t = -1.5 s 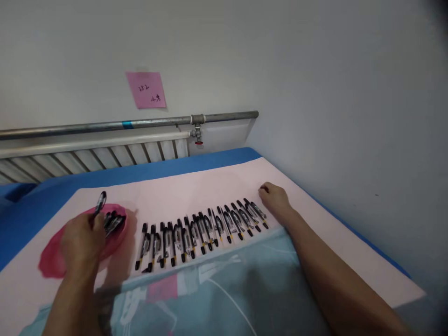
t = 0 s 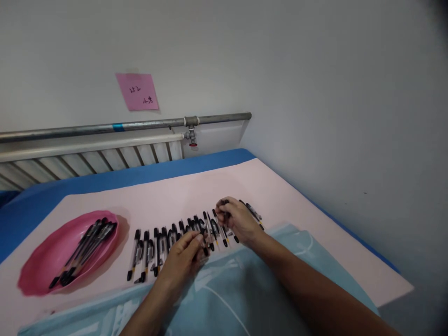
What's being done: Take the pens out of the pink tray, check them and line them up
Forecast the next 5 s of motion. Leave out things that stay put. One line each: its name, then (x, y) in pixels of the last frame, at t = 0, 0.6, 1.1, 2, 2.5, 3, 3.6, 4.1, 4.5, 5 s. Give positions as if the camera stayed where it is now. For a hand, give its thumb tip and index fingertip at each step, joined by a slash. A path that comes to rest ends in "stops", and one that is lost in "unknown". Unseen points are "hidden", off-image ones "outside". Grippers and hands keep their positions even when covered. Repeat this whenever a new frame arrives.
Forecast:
black gel pen: (199, 244) (196, 241) (196, 242) (195, 242) (196, 243) (196, 243) (197, 244) (197, 244) (199, 246) (192, 259)
clear pen cap with black clip: (225, 207) (213, 221) (211, 219) (212, 221) (213, 221) (212, 221) hidden hidden hidden hidden
thin pen ink refill: hidden hidden hidden hidden hidden hidden hidden hidden (218, 216) (193, 256)
left hand: (205, 233)/(207, 239) (204, 233)/(206, 237) (202, 233)/(203, 240) (201, 233)/(201, 242) (203, 234)/(201, 243) (204, 234)/(201, 245) (204, 234)/(202, 245) (205, 235)/(202, 246) (207, 240)/(203, 251) (201, 233)/(201, 242)
right hand: (218, 206)/(218, 207) (201, 223)/(205, 229) (202, 223)/(203, 224) unknown

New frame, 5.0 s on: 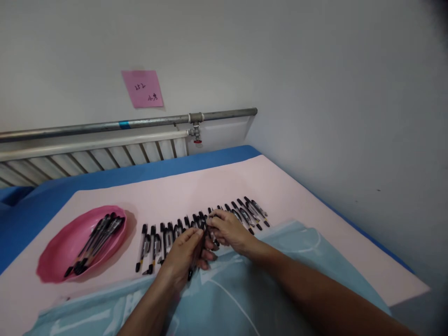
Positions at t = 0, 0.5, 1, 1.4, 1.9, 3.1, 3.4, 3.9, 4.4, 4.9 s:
black gel pen: (197, 253) (198, 255) (203, 247) (202, 247) (206, 252) (183, 232) (160, 202) (169, 200) (167, 203) (165, 205)
thin pen ink refill: (199, 250) (198, 254) (201, 253) (204, 253) (207, 252) (184, 231) (162, 202) (171, 201) (170, 198) (184, 202)
left hand: (206, 228)/(207, 237) (206, 230)/(207, 244) (209, 232)/(208, 241) (209, 235)/(207, 241) (210, 240)/(208, 247) (186, 224)/(183, 228) (164, 197)/(160, 202) (171, 197)/(171, 200) (169, 203)/(169, 203) (190, 203)/(189, 207)

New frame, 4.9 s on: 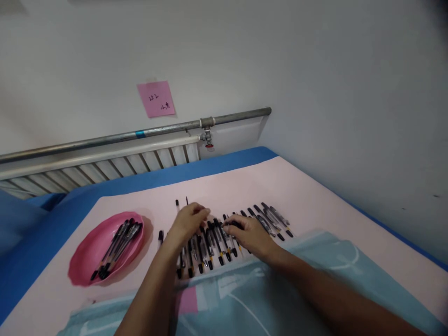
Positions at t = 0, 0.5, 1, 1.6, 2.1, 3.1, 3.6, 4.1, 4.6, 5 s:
clear pen cap with black clip: hidden (233, 230) (233, 229) (212, 199) (183, 213) (183, 219) (186, 210) stops
thin pen ink refill: (188, 203) (188, 203) (188, 203) (188, 203) (188, 203) (188, 203) (171, 209) (177, 209) (176, 211) (180, 212)
left hand: (205, 210)/(203, 214) (229, 228)/(225, 230) (189, 206)/(190, 208) (172, 212)/(173, 211) (177, 213)/(178, 213) (177, 214)/(180, 213) (181, 215)/(182, 211) (180, 217)/(183, 210) (175, 214)/(179, 210) (175, 214)/(181, 211)
right hand: (226, 227)/(223, 228) (228, 233)/(222, 226) (224, 231)/(220, 223) (213, 207)/(207, 195) (199, 210)/(193, 204) (202, 204)/(201, 202) (188, 210)/(189, 209) (189, 210)/(188, 212) (195, 216)/(191, 217) (190, 215)/(190, 216)

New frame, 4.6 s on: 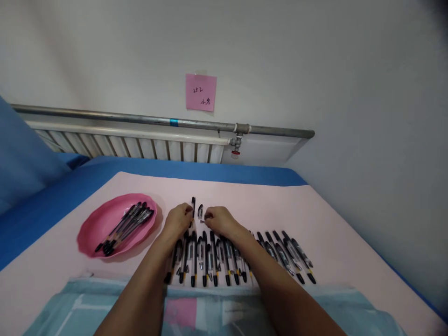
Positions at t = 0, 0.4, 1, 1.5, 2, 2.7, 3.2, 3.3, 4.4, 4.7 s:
black gel pen: hidden hidden hidden hidden (177, 207) (205, 217) (203, 212) stops
clear pen cap with black clip: hidden hidden hidden hidden (186, 189) (229, 190) (225, 199) stops
left hand: (189, 212)/(193, 209) (189, 212)/(194, 210) (172, 200)/(176, 197) (145, 215)/(141, 224) (184, 198)/(183, 201) (216, 207)/(215, 211) (215, 205)/(210, 211) stops
right hand: (208, 221)/(204, 220) (203, 218)/(203, 219) (205, 214)/(203, 216) (207, 214)/(204, 217) (206, 200)/(202, 204) (225, 187)/(223, 189) (211, 197)/(214, 199) stops

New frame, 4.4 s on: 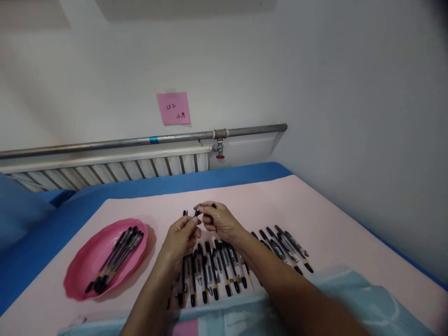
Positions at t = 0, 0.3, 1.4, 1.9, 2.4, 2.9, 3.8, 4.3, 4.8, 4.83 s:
black gel pen: (190, 225) (190, 225) (189, 226) (182, 232) (189, 236) (196, 236) (198, 229) stops
clear pen cap with black clip: (212, 206) (212, 206) (211, 207) (219, 203) (209, 211) (211, 208) (207, 210) (204, 220) stops
thin pen ink refill: hidden hidden hidden (202, 224) (190, 235) (197, 236) (200, 226) stops
left hand: (200, 215)/(198, 223) (201, 216)/(197, 225) (201, 219)/(196, 227) (190, 218)/(190, 221) (198, 218)/(197, 223) (197, 217)/(200, 228) (182, 227)/(185, 225) (182, 226)/(184, 225) unknown
right hand: (197, 207)/(198, 208) (197, 208)/(199, 209) (199, 210)/(202, 210) (209, 202)/(214, 204) (195, 214)/(200, 215) (197, 211)/(201, 213) (200, 213)/(201, 216) (199, 228)/(200, 227) (203, 223)/(205, 225) (203, 223)/(205, 225)

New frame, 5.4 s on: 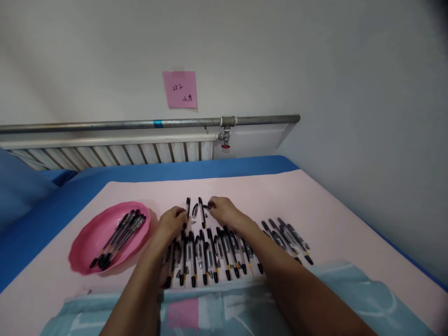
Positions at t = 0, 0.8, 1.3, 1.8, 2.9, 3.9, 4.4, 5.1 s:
black gel pen: hidden hidden hidden hidden hidden (162, 201) (198, 215) (196, 211)
clear pen cap with black clip: hidden hidden hidden hidden hidden (169, 188) (224, 185) (214, 194)
right hand: (212, 210)/(208, 207) (210, 206)/(206, 205) (208, 208)/(204, 208) (207, 208)/(204, 210) (208, 208)/(204, 211) (201, 198)/(198, 202) (220, 179)/(217, 181) (202, 194)/(205, 198)

